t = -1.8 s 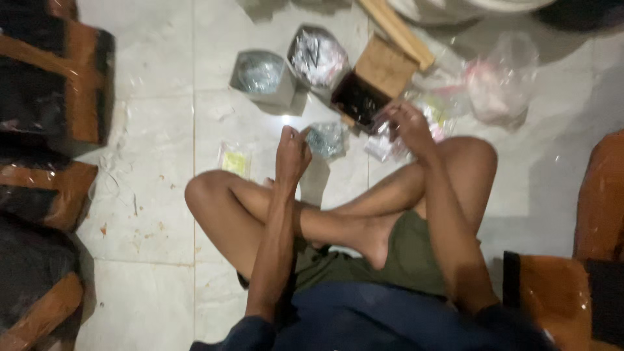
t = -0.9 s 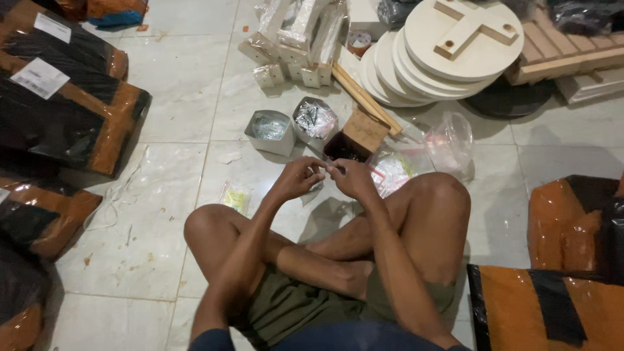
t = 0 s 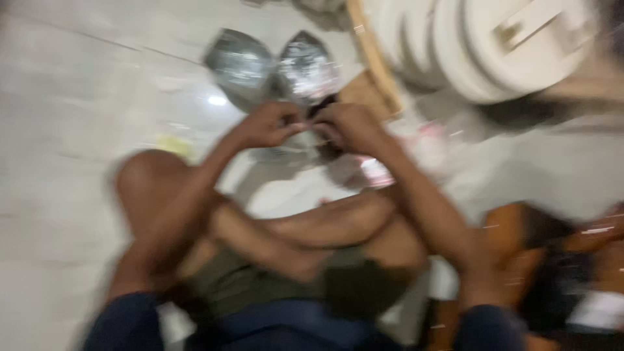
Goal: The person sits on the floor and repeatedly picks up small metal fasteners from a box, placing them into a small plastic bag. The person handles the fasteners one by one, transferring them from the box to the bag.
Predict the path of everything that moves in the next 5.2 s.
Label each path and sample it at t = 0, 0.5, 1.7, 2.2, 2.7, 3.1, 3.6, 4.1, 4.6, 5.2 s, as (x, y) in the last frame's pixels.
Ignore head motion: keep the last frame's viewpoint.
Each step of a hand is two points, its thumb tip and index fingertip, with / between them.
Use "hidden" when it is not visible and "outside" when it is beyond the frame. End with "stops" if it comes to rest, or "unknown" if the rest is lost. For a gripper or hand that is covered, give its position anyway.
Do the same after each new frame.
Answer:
small clear zip bag: (307, 132) (299, 127) (292, 147) (281, 139) (279, 136) (276, 113) (275, 112) (267, 105) (263, 104) (276, 112)
left hand: (307, 125)/(300, 129) (298, 111)/(295, 111) (295, 128)/(292, 124) (282, 129)/(275, 123) (275, 140)/(270, 129) (287, 141)/(285, 73) (277, 123)/(277, 103) (291, 112)/(274, 103) (288, 112)/(273, 100) (297, 129)/(282, 111)
right hand: (315, 127)/(315, 124) (308, 122)/(308, 114) (280, 133)/(293, 127) (286, 152)/(290, 139) (288, 147)/(293, 144) (295, 133)/(283, 121) (299, 139)/(278, 117) (301, 137)/(297, 125) (303, 131)/(301, 121) (306, 102)/(314, 95)

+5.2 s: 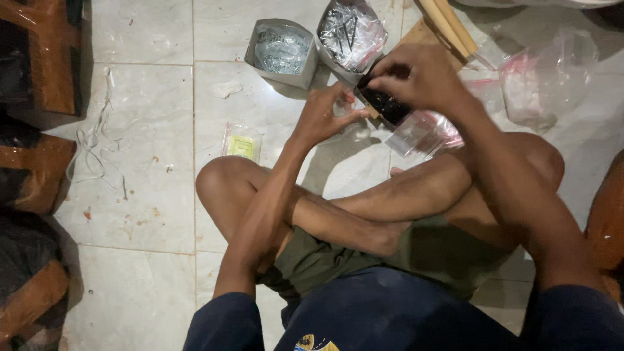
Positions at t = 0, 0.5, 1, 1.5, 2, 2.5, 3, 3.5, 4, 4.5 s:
small clear zip bag: (344, 105) (349, 106) (342, 107) (324, 95) (327, 98) (322, 95) (340, 104) (303, 84) (312, 89) (338, 102)
few black screws: (371, 80) (359, 96) hidden hidden hidden hidden hidden hidden hidden hidden
left hand: (368, 114)/(350, 102) (371, 115)/(353, 104) (356, 111)/(356, 91) (347, 93)/(332, 90) (351, 100)/(335, 90) (343, 89)/(328, 86) (358, 106)/(345, 99) (328, 78)/(313, 81) (337, 88)/(322, 82) (352, 109)/(344, 93)
right hand: (369, 84)/(375, 74) (363, 91)/(362, 86) (348, 102)/(344, 90) (346, 130)/(344, 127) (346, 137)/(349, 137) (352, 97)/(358, 103) (346, 93)/(346, 95) (346, 138)/(351, 132) (344, 119)/(344, 116) (344, 105)/(340, 95)

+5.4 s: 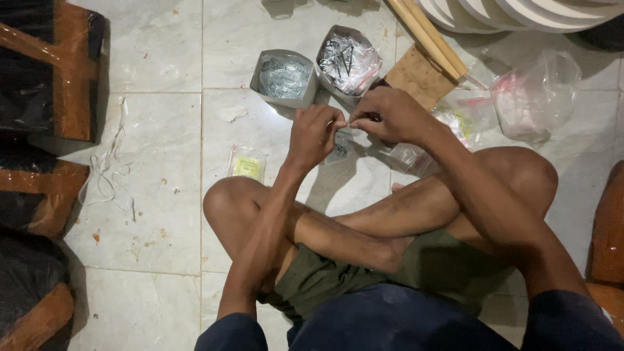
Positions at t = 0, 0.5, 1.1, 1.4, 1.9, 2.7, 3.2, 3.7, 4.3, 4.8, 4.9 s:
small clear zip bag: (347, 132) (347, 81) (360, 64) stops
small clear zip bag: hidden hidden hidden hidden hidden (413, 127) (364, 120) (358, 118) (359, 146) (360, 157) (360, 157)
left hand: (347, 122)/(341, 123) (339, 78)/(336, 81) (365, 117)/(367, 81) (358, 111)/(356, 82) (356, 113)/(358, 83) (375, 133)/(375, 116) (352, 114)/(350, 124) (339, 112)/(337, 101) (353, 141)/(365, 125) (350, 135)/(353, 139) (350, 135)/(352, 140)
right hand: (356, 126)/(353, 119) (364, 63)/(349, 66) (447, 96)/(431, 94) (423, 162)/(419, 143) (427, 143)/(417, 136) (410, 133)/(422, 131) (362, 109)/(362, 110) (360, 118)/(366, 112) (350, 146)/(368, 120) (348, 153)/(358, 136) (349, 153)/(356, 138)

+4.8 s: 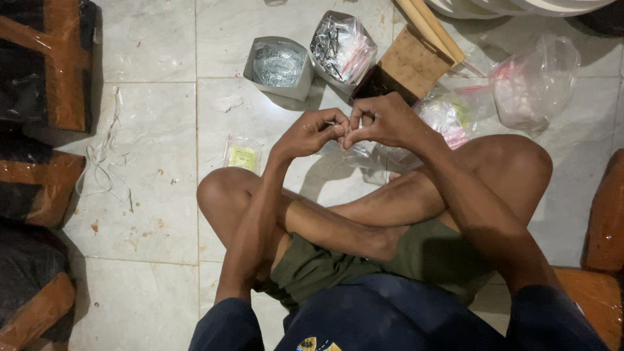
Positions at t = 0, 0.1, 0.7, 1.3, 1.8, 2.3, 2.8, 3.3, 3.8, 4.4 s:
small clear zip bag: (356, 148) (356, 148) (336, 143) (343, 144) (347, 138) (342, 138) (345, 115) (335, 120) stops
left hand: (346, 127)/(349, 131) (346, 127)/(349, 132) (341, 126)/(337, 130) (342, 124)/(343, 131) (340, 119)/(338, 124) (343, 125)/(335, 128) (353, 121)/(348, 95) (360, 125)/(339, 115) (361, 132)/(340, 117) (362, 132)/(340, 114)
right hand: (344, 145)/(354, 128) (345, 145)/(352, 129) (343, 156)/(340, 143) (342, 131)/(345, 123) (342, 119)/(344, 121) (343, 161)/(344, 144) (358, 144)/(343, 132) (384, 105)/(393, 100) (379, 104)/(378, 100) (380, 111)/(389, 108)

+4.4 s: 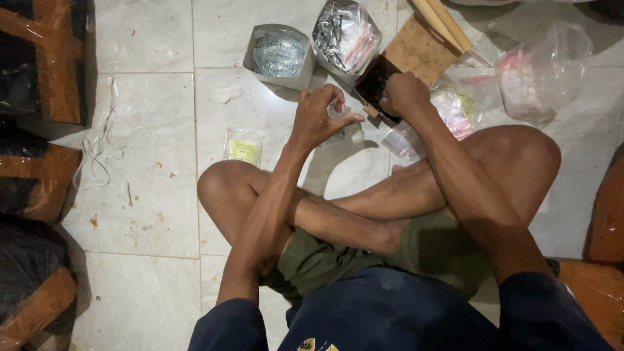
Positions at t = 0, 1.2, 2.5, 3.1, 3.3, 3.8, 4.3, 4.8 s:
small clear zip bag: (337, 111) (342, 107) (321, 100) (324, 100) (336, 101) (324, 96) (314, 94) (334, 96)
few black screws: hidden (345, 97) (321, 102) (323, 103) (323, 102) (324, 99) hidden hidden
left hand: (364, 121)/(342, 102) (360, 115)/(345, 102) (347, 97)/(326, 93) (347, 98)/(328, 95) (354, 102)/(339, 95) (349, 94)/(330, 90) (338, 86)/(318, 88) (347, 98)/(337, 92)
right hand: (382, 100)/(391, 97) (343, 107)/(346, 92) (348, 133)/(350, 135) (355, 112)/(357, 111) (357, 97)/(356, 91) (351, 128)/(355, 127) (353, 132)/(346, 130) (342, 98)/(339, 89)

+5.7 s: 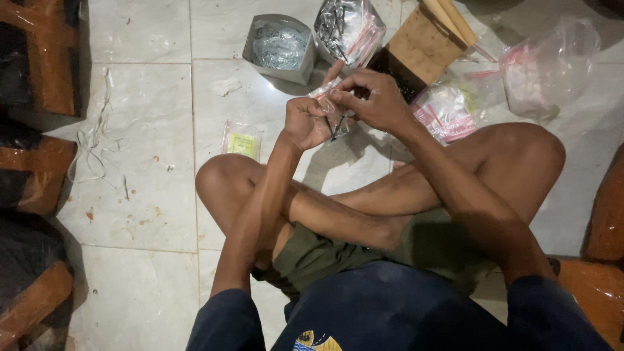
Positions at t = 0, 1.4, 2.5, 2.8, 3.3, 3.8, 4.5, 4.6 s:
small clear zip bag: (334, 113) (361, 34) stops
small clear zip bag: hidden hidden hidden hidden (391, 111) (354, 103) (362, 130) (362, 134)
left hand: (322, 114)/(342, 62) (362, 72)/(355, 52) (321, 99)/(326, 87) (318, 99)/(323, 88) (382, 130)/(375, 74) (358, 115)/(350, 79) (343, 118)/(366, 103) (350, 120)/(361, 109)
right hand: (333, 93)/(335, 95) (439, 114)/(450, 107) (438, 116)/(453, 104) (445, 114)/(451, 101) (397, 124)/(398, 93) (361, 101)/(360, 85) (356, 117)/(368, 109) (357, 122)/(366, 111)

